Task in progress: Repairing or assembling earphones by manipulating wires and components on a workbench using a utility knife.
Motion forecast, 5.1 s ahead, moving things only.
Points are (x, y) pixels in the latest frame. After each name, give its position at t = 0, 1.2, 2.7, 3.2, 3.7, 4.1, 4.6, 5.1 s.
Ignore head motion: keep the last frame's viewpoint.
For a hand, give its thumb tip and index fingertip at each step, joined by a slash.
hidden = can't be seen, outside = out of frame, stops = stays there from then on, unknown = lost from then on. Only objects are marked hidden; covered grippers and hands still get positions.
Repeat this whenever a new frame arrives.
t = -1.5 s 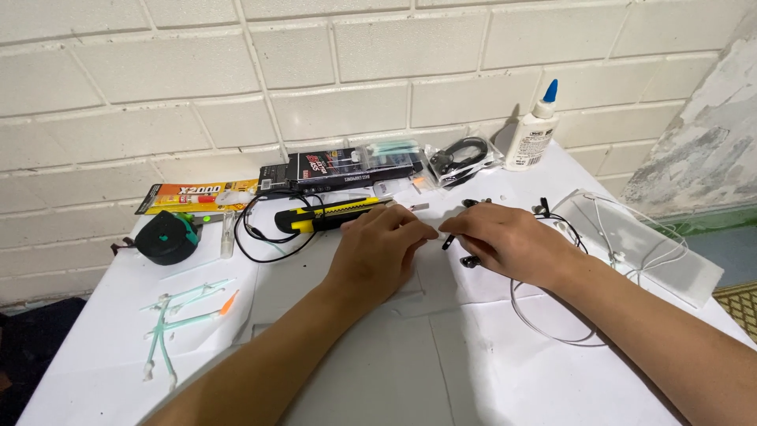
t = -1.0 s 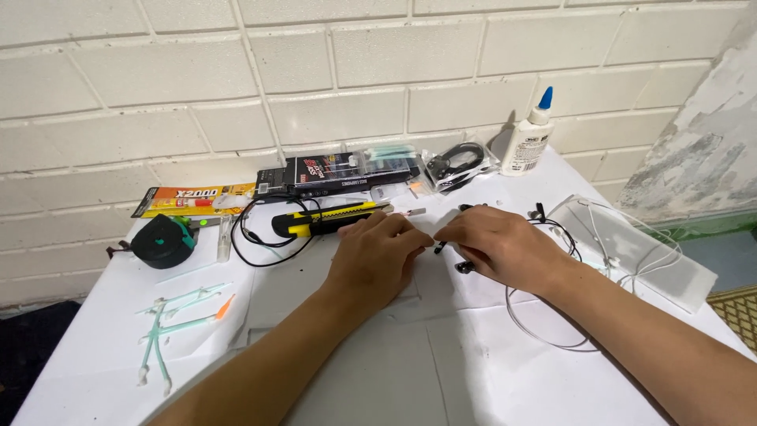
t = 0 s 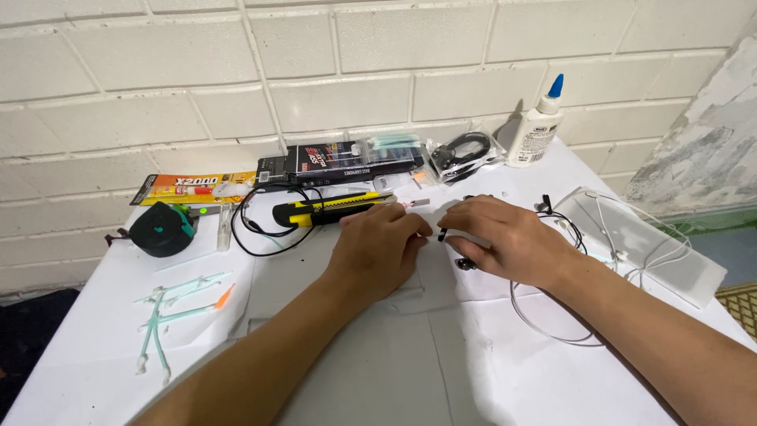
small black earphone remote casing: (442, 233) (442, 220) (454, 212) (443, 231) (446, 224) (453, 213) (445, 221) (448, 214)
thin cotton swab: hidden hidden (439, 234) (432, 220) (436, 228) (439, 235) (411, 205) (415, 206)
left hand: (420, 241)/(423, 232) (419, 227)/(423, 216) (427, 237)/(435, 228) (418, 224)/(423, 214) (425, 231)/(427, 219) (430, 239)/(435, 230) (416, 204)/(410, 191) (415, 206)/(413, 191)
right hand: (450, 238)/(440, 227) (446, 235)/(436, 203) (453, 232)/(457, 194) (444, 251)/(438, 213) (447, 243)/(444, 205) (451, 234)/(453, 194) (444, 243)/(442, 203) (447, 235)/(448, 195)

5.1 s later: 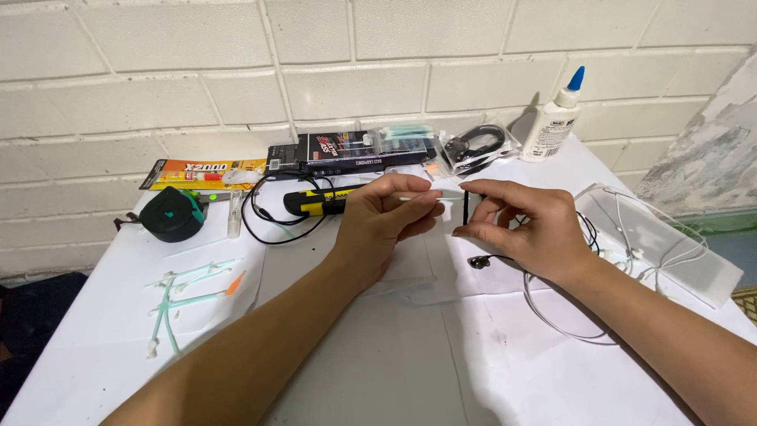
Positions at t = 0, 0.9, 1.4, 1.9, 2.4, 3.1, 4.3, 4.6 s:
thin cotton swab: (431, 199) (429, 205) (439, 229) (442, 229) (447, 223) (410, 190) (440, 234) (444, 221)
left hand: (430, 199)/(428, 183) (437, 205)/(437, 194) (448, 232)/(463, 212) (447, 233)/(464, 214) (437, 223)/(459, 213) (418, 188)/(409, 188) (449, 238)/(461, 223) (436, 218)/(453, 210)

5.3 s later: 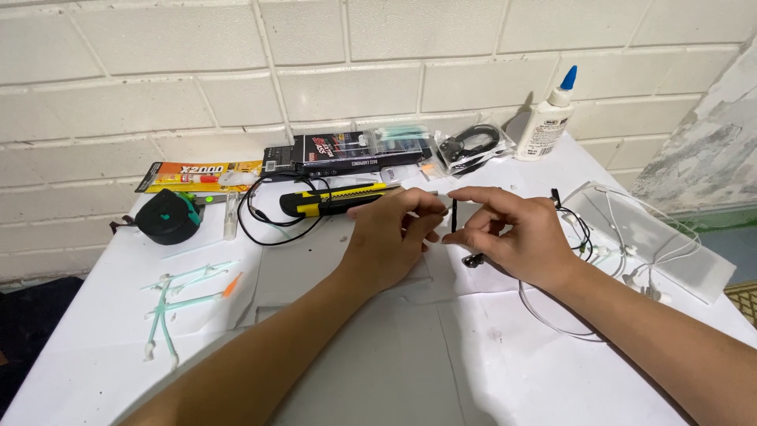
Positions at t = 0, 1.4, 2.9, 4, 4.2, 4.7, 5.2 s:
small black earphone remote casing: (454, 215) (451, 226) (500, 177) (469, 220) (468, 222) (475, 222) (460, 236)
thin cotton swab: (435, 214) (439, 212) (456, 229) (449, 224) (447, 223) (456, 221) (452, 231)
left hand: (430, 215)/(444, 210) (426, 215)/(440, 212) (451, 237)/(448, 240) (442, 231)/(449, 222) (444, 228)/(449, 221) (439, 227)/(450, 215) (435, 231)/(447, 225)
right hand: (457, 235)/(453, 197) (452, 249)/(449, 207) (487, 208)/(502, 154) (467, 240)/(462, 205) (464, 238)/(459, 207) (488, 218)/(483, 216) (477, 225)/(466, 228)

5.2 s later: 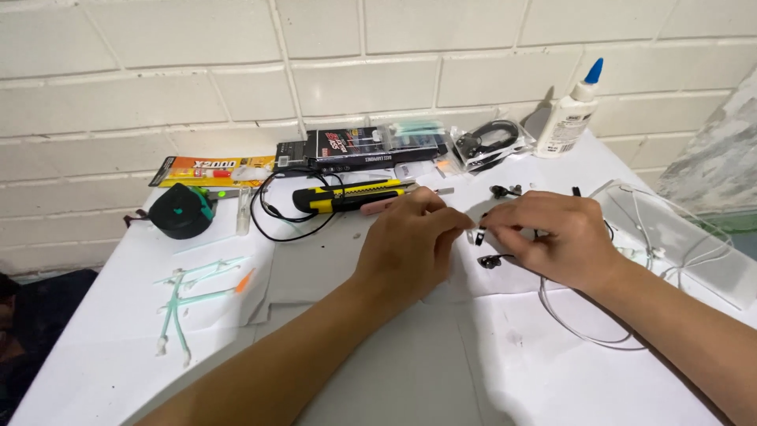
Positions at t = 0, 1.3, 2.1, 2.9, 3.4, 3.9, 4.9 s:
small black earphone remote casing: (480, 234) (494, 208) (503, 207) (502, 214) (488, 205) (484, 204) (479, 208)
thin cotton swab: (471, 230) (482, 212) hidden hidden hidden hidden (457, 192)
left hand: (453, 229)/(466, 223) (477, 211)/(472, 216) (490, 221)/(483, 221) (494, 216)/(487, 212) (484, 209)/(475, 204) (474, 210)/(465, 209) (465, 190)/(465, 188)
right hand: (498, 223)/(486, 227) (501, 215)/(491, 197) (503, 196)/(502, 190) (503, 205)/(494, 206) (500, 225)/(485, 212) (500, 220)/(488, 207) (488, 235)/(475, 218)

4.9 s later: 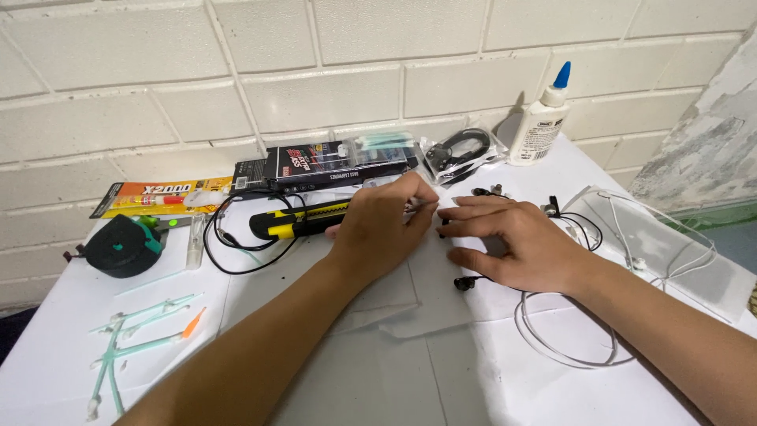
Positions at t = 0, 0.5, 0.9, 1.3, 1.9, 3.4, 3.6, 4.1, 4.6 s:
small black earphone remote casing: (444, 225) (442, 233) (441, 234) (440, 235) (438, 241) stops
thin cotton swab: (421, 208) hidden hidden hidden hidden (438, 218) (439, 213) (440, 209) (443, 223)
left hand: (429, 206)/(429, 204) (438, 221)/(440, 215) (438, 223)/(442, 221) (433, 220)/(437, 225) (417, 227)/(430, 234) (437, 221)/(450, 224) (447, 221)/(448, 226) (441, 224)/(443, 221) (448, 235)/(438, 235)
right hand: (454, 254)/(440, 235) (455, 272)/(437, 259) (455, 281)/(434, 263) (463, 287)/(438, 258) (472, 289)/(438, 257) (466, 291)/(438, 262) (460, 294)/(437, 261) (463, 298)/(432, 264) (461, 299)/(430, 265)

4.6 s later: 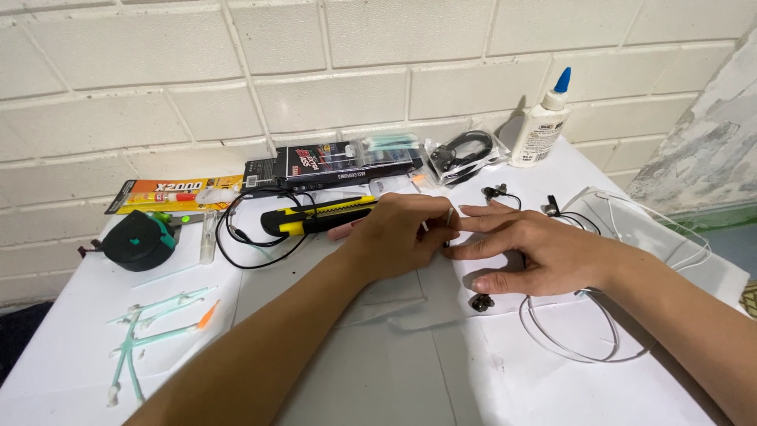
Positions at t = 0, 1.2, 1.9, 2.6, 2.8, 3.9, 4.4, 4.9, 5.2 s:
small black earphone remote casing: (447, 240) (461, 237) (465, 228) (462, 230) (460, 231) (464, 226) (456, 240) (453, 239) (451, 234)
thin cotton swab: (450, 220) (441, 234) (451, 226) hidden hidden hidden hidden hidden hidden
left hand: (454, 232)/(444, 232) (452, 242)/(453, 236) (445, 226)/(448, 224) (449, 223)/(456, 224) (451, 220)/(459, 222) (444, 224)/(448, 224) (444, 225)/(450, 227) (445, 226)/(454, 234) (435, 225)/(445, 231)
right hand: (467, 293)/(437, 261) (472, 241)/(465, 235) (479, 237)/(466, 226) (480, 234)/(469, 222) (481, 232)/(469, 220) (484, 234)/(467, 217) (475, 242)/(461, 222) (470, 239)/(475, 236) (477, 240)/(485, 236)

